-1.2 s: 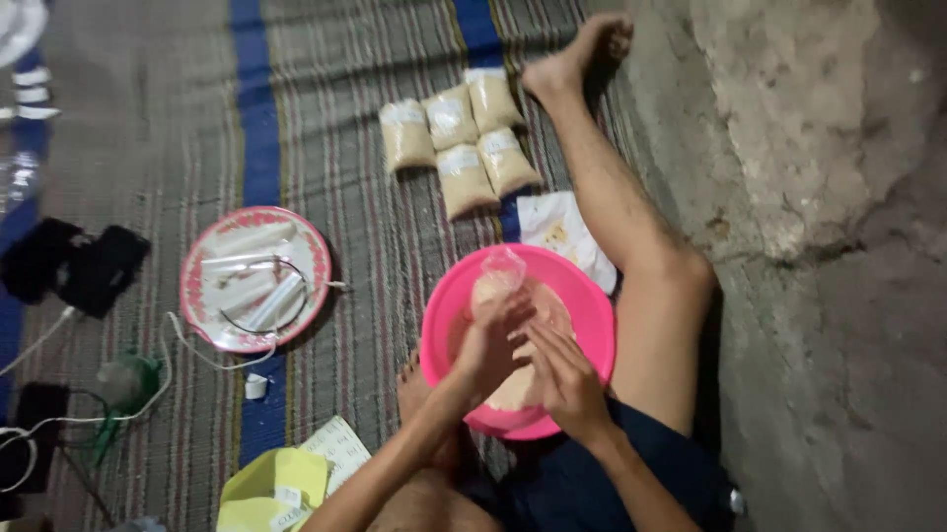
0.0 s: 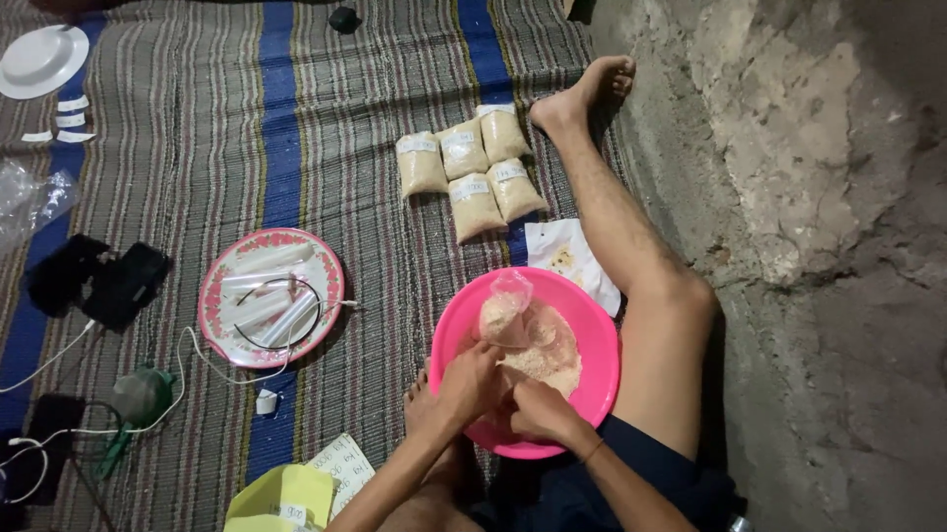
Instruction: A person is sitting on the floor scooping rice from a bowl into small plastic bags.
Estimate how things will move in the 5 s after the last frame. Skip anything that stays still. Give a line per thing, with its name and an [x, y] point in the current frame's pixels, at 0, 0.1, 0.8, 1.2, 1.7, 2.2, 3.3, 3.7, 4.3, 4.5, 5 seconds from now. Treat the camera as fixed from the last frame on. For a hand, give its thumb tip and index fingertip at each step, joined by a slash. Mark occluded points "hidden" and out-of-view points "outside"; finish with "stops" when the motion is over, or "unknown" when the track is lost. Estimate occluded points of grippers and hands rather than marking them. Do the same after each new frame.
left hand: [493, 373]/[499, 358] [504, 367]/[507, 364] [491, 354]/[515, 360] [488, 345]/[519, 349] [482, 332]/[507, 342] [475, 333]/[507, 325] stops
right hand: [516, 419]/[509, 399] [512, 405]/[519, 404] [486, 337]/[484, 366] [493, 343]/[498, 371] [514, 376]/[528, 400] [513, 365]/[498, 357] [504, 378]/[497, 351] [508, 376]/[513, 347] [503, 385]/[498, 358] [505, 381]/[496, 355] [508, 374]/[512, 348]

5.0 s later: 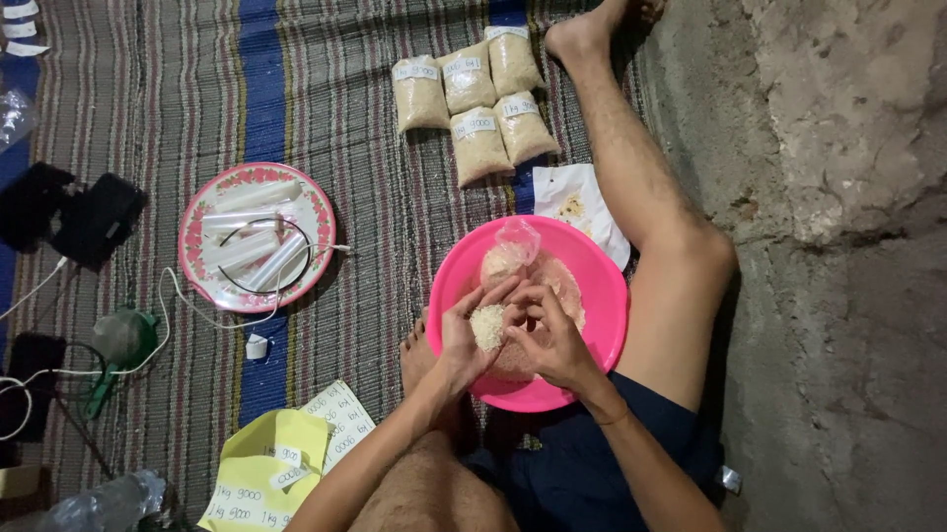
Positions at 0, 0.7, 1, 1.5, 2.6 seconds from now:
right hand: [506, 329]/[511, 302] [600, 233]/[605, 230] [490, 346]/[481, 312] [496, 339]/[475, 310] [525, 332]/[494, 287]

